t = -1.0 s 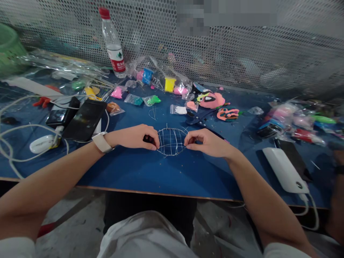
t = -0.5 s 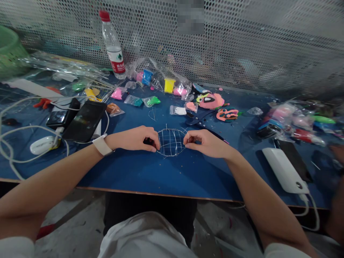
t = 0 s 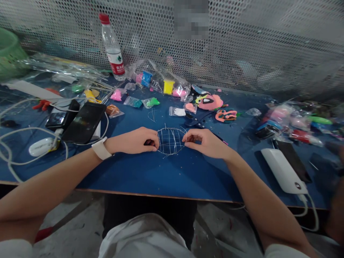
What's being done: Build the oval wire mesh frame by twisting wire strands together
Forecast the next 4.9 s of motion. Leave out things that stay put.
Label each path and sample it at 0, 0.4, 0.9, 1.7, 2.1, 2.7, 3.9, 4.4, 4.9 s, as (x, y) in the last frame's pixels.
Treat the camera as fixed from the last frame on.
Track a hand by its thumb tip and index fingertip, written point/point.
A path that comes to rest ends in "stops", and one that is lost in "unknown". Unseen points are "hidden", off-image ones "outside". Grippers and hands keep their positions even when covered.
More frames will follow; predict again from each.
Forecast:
left hand: (157, 149)/(156, 152) (158, 146)/(158, 148) (161, 135)/(156, 139) (172, 140)/(175, 146) (169, 138)/(174, 143) (175, 140)/(175, 145) (175, 144)/(176, 150) (177, 144)/(177, 149) (175, 145)/(177, 152)
right hand: (184, 144)/(184, 144) (185, 141)/(184, 142) (185, 143)/(183, 146) (189, 144)/(180, 147) (182, 144)/(178, 147) (186, 149)/(181, 147) (186, 150)/(181, 150) (184, 151)/(182, 151) (182, 154)/(183, 152)

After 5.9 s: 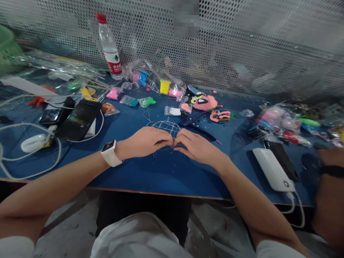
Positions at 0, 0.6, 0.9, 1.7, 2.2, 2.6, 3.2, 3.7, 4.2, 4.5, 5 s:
oval wire mesh frame: (164, 133) (164, 133) (165, 135) (167, 138) (164, 141) (159, 140) (158, 141) (157, 140) (159, 137) (158, 135) (159, 139)
left hand: (169, 142)/(170, 148) (169, 144)/(170, 149) (169, 146)/(170, 151) (169, 148)/(169, 153) (172, 153)/(168, 157) (170, 151)/(166, 154) (166, 152)/(163, 154) (167, 149)/(163, 151) stops
right hand: (174, 148)/(175, 147) (175, 149)/(174, 149) (175, 151)/(174, 150) (174, 151)/(176, 150) (173, 153)/(177, 154) (173, 154)/(173, 155) (173, 155)/(174, 158) (174, 149)/(172, 152) (173, 149)/(172, 149) (172, 149)/(172, 152) (172, 148)/(171, 152)

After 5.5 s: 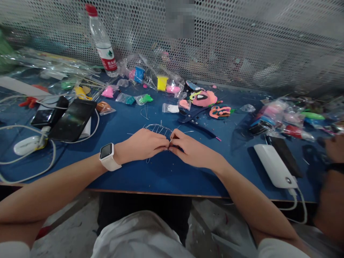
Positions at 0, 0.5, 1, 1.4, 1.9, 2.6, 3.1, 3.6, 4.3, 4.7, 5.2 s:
oval wire mesh frame: (156, 137) (155, 137) (155, 136) (155, 137) (155, 132) (157, 133) (157, 132) (159, 134) (160, 125) (157, 123) (157, 123)
left hand: (165, 147)/(162, 149) (164, 146)/(161, 150) (163, 145)/(159, 150) (162, 145)/(159, 151) (162, 140)/(158, 146) (163, 141)/(161, 146) (164, 137)/(162, 144) (170, 137)/(164, 145) (168, 132)/(167, 139) (167, 134)/(166, 139) (168, 135)/(167, 140)
right hand: (170, 148)/(169, 153) (169, 147)/(169, 150) (167, 147)/(168, 149) (166, 150)/(168, 150) (166, 144)/(166, 144) (169, 143)/(167, 144) (168, 140)/(167, 140) (172, 139)/(167, 140) (173, 133)/(174, 140) (171, 136)/(173, 138) (171, 136)/(173, 139)

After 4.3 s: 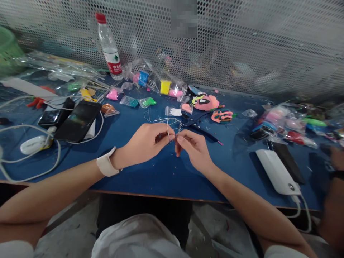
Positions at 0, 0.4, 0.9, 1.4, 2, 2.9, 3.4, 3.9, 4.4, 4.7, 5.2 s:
oval wire mesh frame: (163, 128) (160, 127) (161, 127) (164, 130) (166, 136) (181, 119) (179, 126) (178, 128) (176, 122) (172, 116) (173, 113)
left hand: (171, 135)/(170, 142) (170, 137)/(169, 142) (171, 138)/(170, 143) (171, 138)/(174, 142) (172, 130)/(173, 125) (166, 125)/(169, 127) (170, 137)/(176, 139) (170, 144)/(175, 142) (171, 140)/(172, 140) (173, 135)/(173, 135) (173, 138)/(173, 137)
right hand: (176, 136)/(177, 144) (175, 139)/(177, 142) (175, 140)/(177, 143) (178, 134)/(178, 141) (185, 126)/(182, 136) (204, 112)/(201, 121) (200, 113)/(199, 123) (197, 112)/(197, 123) (198, 117)/(197, 121) (172, 140)/(174, 139) (179, 133)/(178, 136)

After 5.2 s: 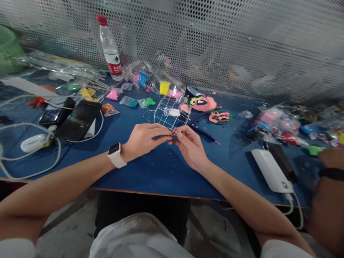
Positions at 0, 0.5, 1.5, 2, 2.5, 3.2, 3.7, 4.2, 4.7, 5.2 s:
oval wire mesh frame: (172, 113) (173, 112) (176, 117) (177, 115) (179, 117) stops
left hand: (172, 137)/(172, 136) (172, 137)/(171, 137) (174, 139)/(174, 141) (174, 140)/(174, 144) (173, 139)/(173, 142) stops
right hand: (177, 132)/(176, 135) (170, 143)/(177, 135) (176, 142)/(177, 135) (176, 142)/(178, 136) (176, 143)/(178, 134) (175, 144)/(179, 136) (175, 142)/(178, 138) (176, 141)/(176, 139) stops

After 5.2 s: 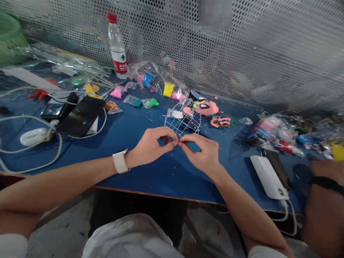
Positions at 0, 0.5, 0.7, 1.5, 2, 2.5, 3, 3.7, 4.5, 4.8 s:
oval wire mesh frame: (183, 120) (184, 123) (181, 121) (169, 132) (170, 135) (169, 138) (170, 141) stops
left hand: (176, 142)/(178, 143) (171, 133)/(172, 134) (170, 135)/(172, 135) (170, 138)/(183, 139) (169, 141)/(179, 142) (172, 146)/(172, 147) (177, 147)/(175, 150) (179, 142)/(177, 145) stops
right hand: (181, 141)/(179, 143) (184, 138)/(189, 135) (188, 135)/(191, 131) (178, 144)/(181, 138) (179, 142)/(183, 139) (180, 147)/(180, 145) (183, 148)/(184, 136) (182, 142)/(184, 140) (182, 142)/(182, 141) (181, 141)/(179, 144)

